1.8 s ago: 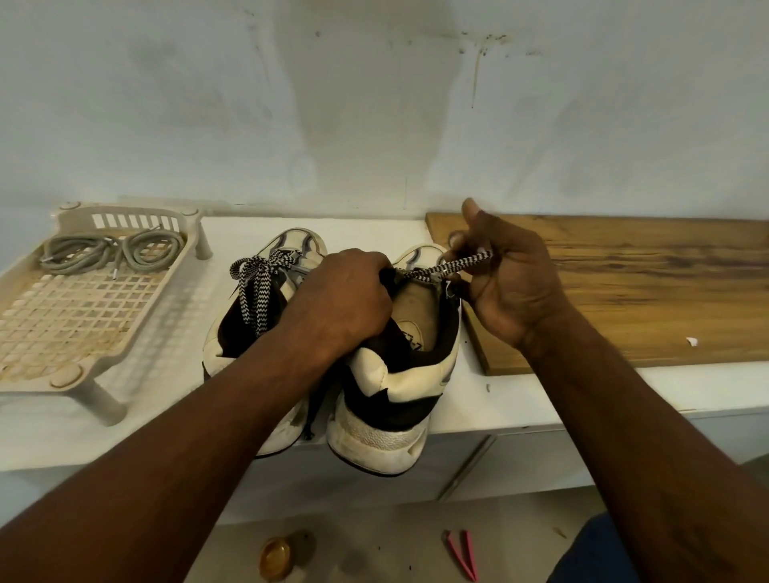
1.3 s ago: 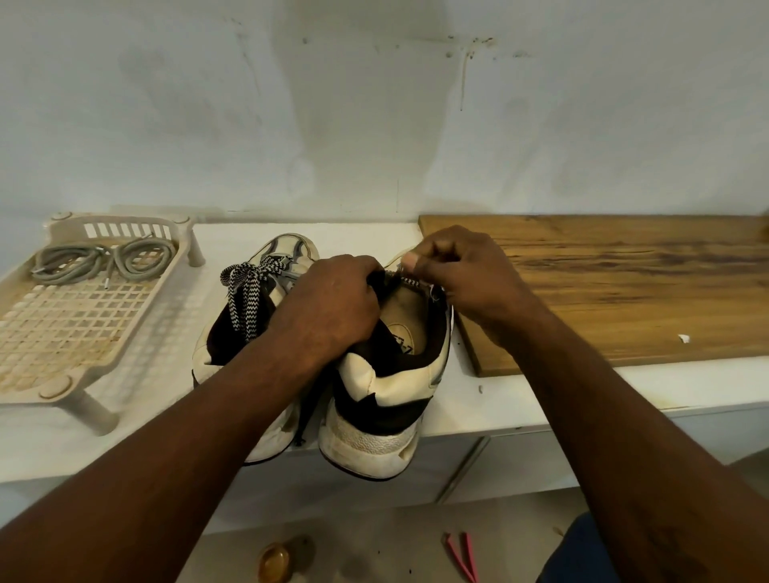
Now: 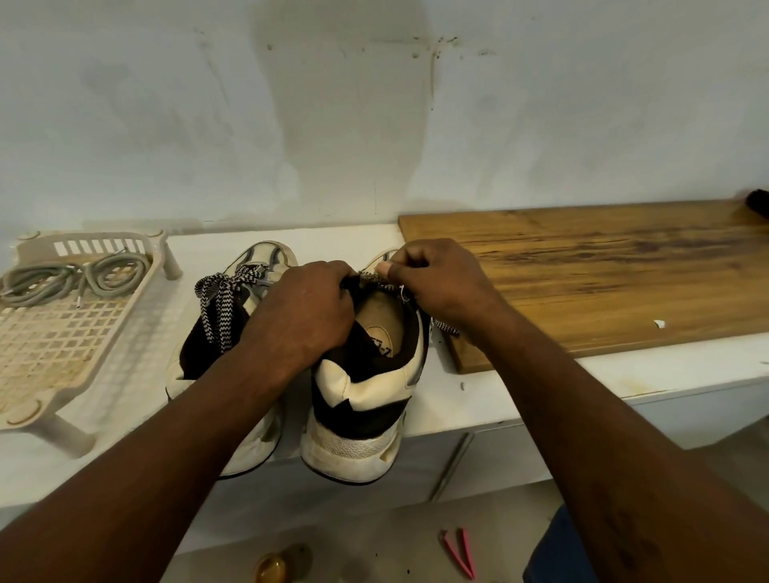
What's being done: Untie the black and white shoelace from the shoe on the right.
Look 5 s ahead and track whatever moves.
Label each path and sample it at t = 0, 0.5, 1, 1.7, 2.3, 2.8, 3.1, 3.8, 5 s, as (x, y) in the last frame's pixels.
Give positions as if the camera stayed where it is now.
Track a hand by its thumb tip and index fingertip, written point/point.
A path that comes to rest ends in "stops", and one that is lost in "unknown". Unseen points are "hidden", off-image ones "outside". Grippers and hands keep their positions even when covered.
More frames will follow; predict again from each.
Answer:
black and white shoelace: (396, 287) (432, 302) (442, 300) (430, 285) (484, 354) (456, 330) (453, 360) (454, 331) (438, 350)
white and black sneaker: (368, 370) (369, 370) (364, 371) (367, 368) (365, 369) (366, 369) (360, 368) (352, 357) (346, 373)
left hand: (340, 282)/(353, 274) (360, 287)/(355, 278) (344, 300)/(351, 284) (344, 301)/(366, 272) (348, 300)/(370, 266) (348, 301)/(359, 267) (339, 294)/(341, 276) (331, 286)/(325, 274) (410, 264)/(414, 273)
right hand: (380, 263)/(389, 283) (422, 260)/(431, 253) (416, 239)/(420, 261) (405, 280)/(410, 290) (408, 286)/(423, 292) (452, 201)/(454, 223) (401, 277)/(421, 294) (458, 198)/(469, 231) (414, 247)/(404, 252)

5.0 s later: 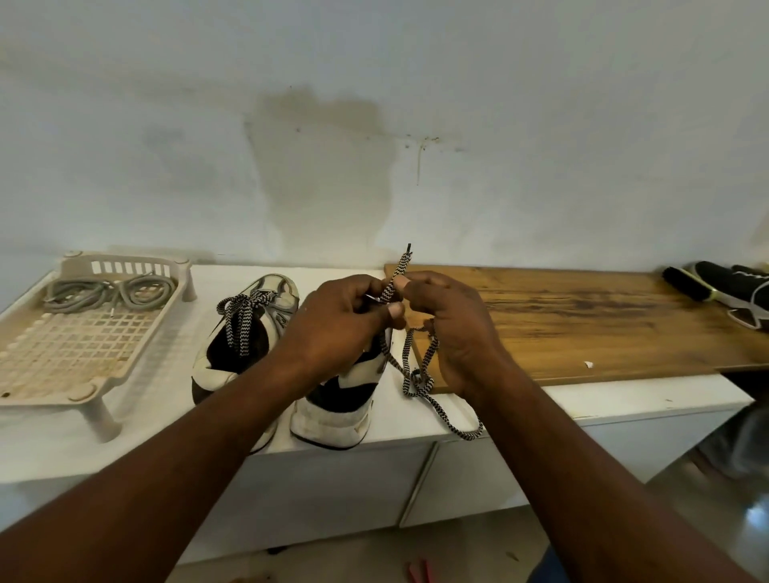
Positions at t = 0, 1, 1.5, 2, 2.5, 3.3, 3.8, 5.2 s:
black and white shoelace: (415, 361) (420, 377) (408, 377) (378, 357) (380, 360) (408, 378) (400, 368) (395, 375)
left hand: (397, 296)/(400, 303) (411, 313)/(403, 322) (378, 289)/(392, 287) (349, 280)/(363, 265) (366, 270)/(370, 276) (396, 305)/(400, 325) (363, 281)/(388, 280) (373, 288)/(386, 311)
right hand: (401, 285)/(393, 288) (410, 314)/(404, 329) (395, 301)/(382, 342) (395, 267)/(379, 288) (384, 262)/(370, 288) (464, 216)/(443, 230) (481, 217)/(475, 240) (409, 261)/(405, 297)

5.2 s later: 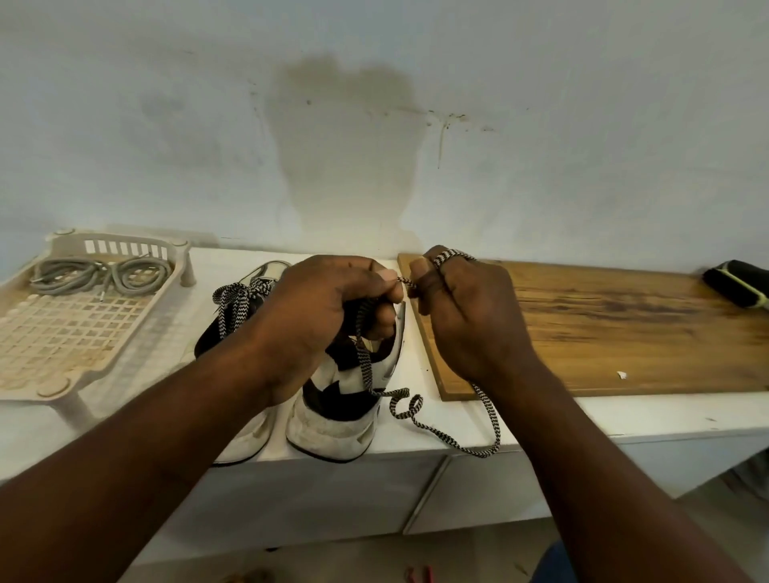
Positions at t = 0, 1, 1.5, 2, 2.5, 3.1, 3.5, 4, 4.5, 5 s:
black and white shoelace: (406, 385) (372, 416) (364, 426) (354, 420) (335, 372) (349, 429) (436, 406) (449, 296) (376, 308) (339, 322)
left hand: (385, 283)/(399, 311) (370, 275)/(377, 298) (365, 264)/(361, 296) (380, 278)/(385, 291) (358, 286)/(379, 283) (385, 281)/(387, 278) (416, 306)/(424, 330) (404, 298)/(426, 333) (379, 265)/(381, 309) (367, 252)/(385, 269)
right hand: (429, 253)/(422, 294) (381, 310)/(384, 344) (368, 307)/(362, 348) (384, 288)/(364, 363) (439, 234)/(409, 324) (419, 259)/(411, 294) (485, 209)/(454, 206) (487, 248)/(462, 226) (387, 291)/(403, 340) (369, 291)/(371, 363)

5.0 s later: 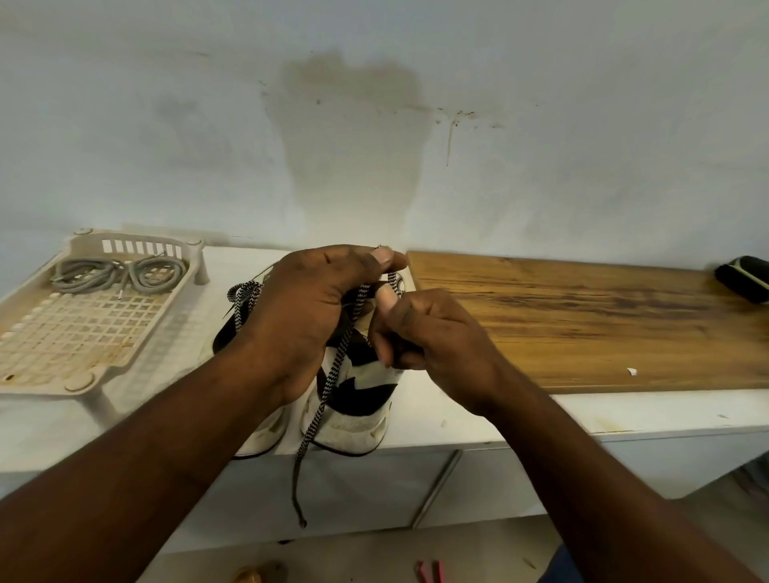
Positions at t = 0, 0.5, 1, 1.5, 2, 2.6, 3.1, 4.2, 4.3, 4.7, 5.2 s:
black and white shoelace: (354, 319) (370, 312) (369, 306) (407, 312) (460, 280) (414, 284) (400, 313) (406, 319) (402, 320) (389, 326) (395, 310)
left hand: (382, 250)/(398, 267) (368, 294)/(385, 260) (385, 282)/(394, 267) (406, 293)/(400, 306) (414, 313)/(420, 335) (381, 280)/(383, 320) (394, 288)/(380, 295) (376, 322)/(381, 321) (379, 317)/(383, 318) (375, 293)/(376, 303) (374, 301)/(384, 302)
right hand: (384, 288)/(386, 358) (421, 248)/(429, 327) (432, 241)/(445, 311) (460, 248)/(469, 267) (465, 264)/(459, 219) (396, 286)/(388, 331) (361, 328)/(367, 353) (366, 348)/(405, 360) (362, 353)/(393, 365) (353, 359)/(368, 377) (400, 309)/(380, 381)

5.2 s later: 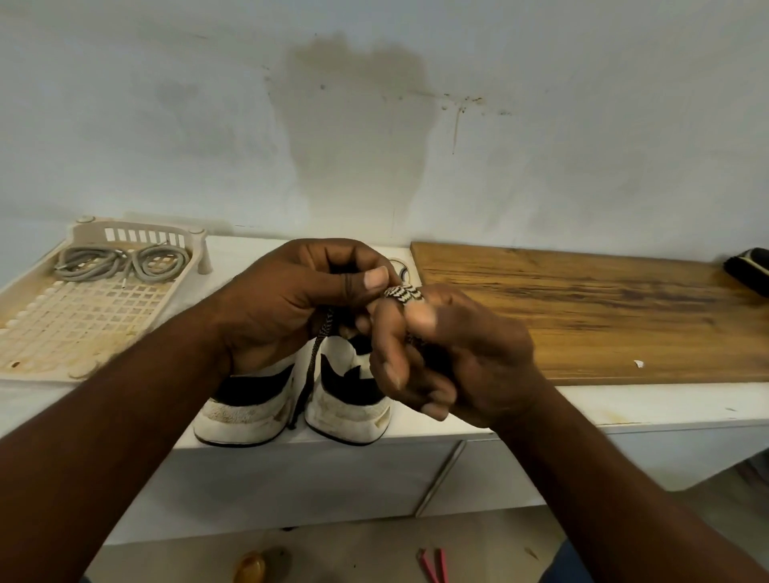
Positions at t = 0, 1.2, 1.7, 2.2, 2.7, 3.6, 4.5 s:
black and white shoelace: (402, 298) (470, 246) (499, 248) (414, 287) (406, 294) (420, 288) (407, 295)
left hand: (381, 288)/(390, 290) (401, 301)/(398, 321) (411, 294)/(422, 328) (406, 252)/(399, 293) (387, 251)/(420, 267) (391, 296)/(416, 295) (369, 293)/(385, 259)
right hand: (408, 296)/(387, 369) (560, 205)/(442, 234) (575, 194)/(463, 207) (392, 294)/(385, 331) (364, 315)/(369, 341) (395, 313)/(392, 346) (409, 274)/(369, 328)

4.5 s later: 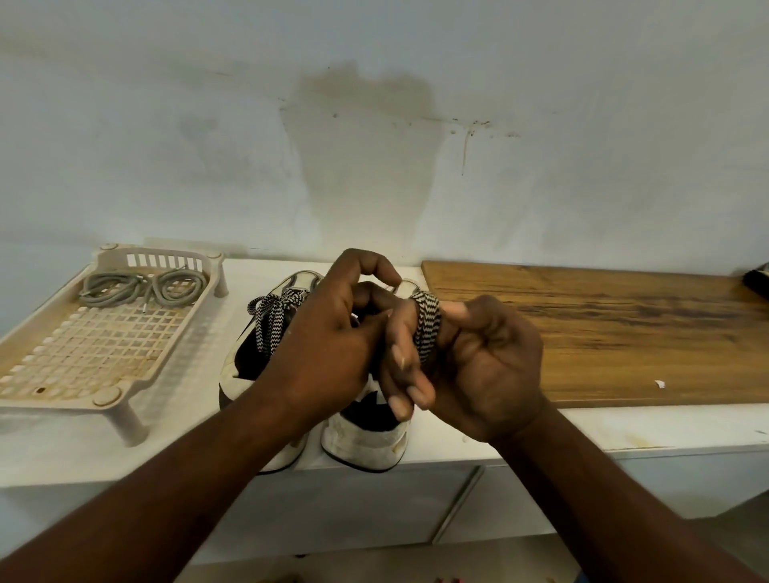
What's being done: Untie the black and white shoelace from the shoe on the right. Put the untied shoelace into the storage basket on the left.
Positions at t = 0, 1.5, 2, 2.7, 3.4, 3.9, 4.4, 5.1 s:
black and white shoelace: (425, 325) (339, 305) (307, 301) (109, 296) (20, 371) stops
white and black sneaker: (368, 403) (368, 403) (368, 403) (368, 403) (368, 403) (368, 403) (368, 403) (404, 378)
black and white shoelace: (273, 313) (273, 313) (273, 313) (273, 313) (273, 313) (273, 313) (275, 315) (294, 311)
left hand: (384, 319)/(400, 286) (323, 272)/(322, 267) (304, 304)/(316, 282) (81, 296)/(110, 285) (12, 349)/outside (66, 319)/(68, 315) (266, 331)/(247, 309) (261, 304)/(264, 316)
right hand: (426, 303)/(387, 357) (362, 262)/(354, 286) (323, 287)/(313, 289) (139, 272)/(149, 261) (39, 348)/(65, 354) (74, 327)/(91, 325) (288, 353)/(301, 315) (361, 337)/(373, 332)

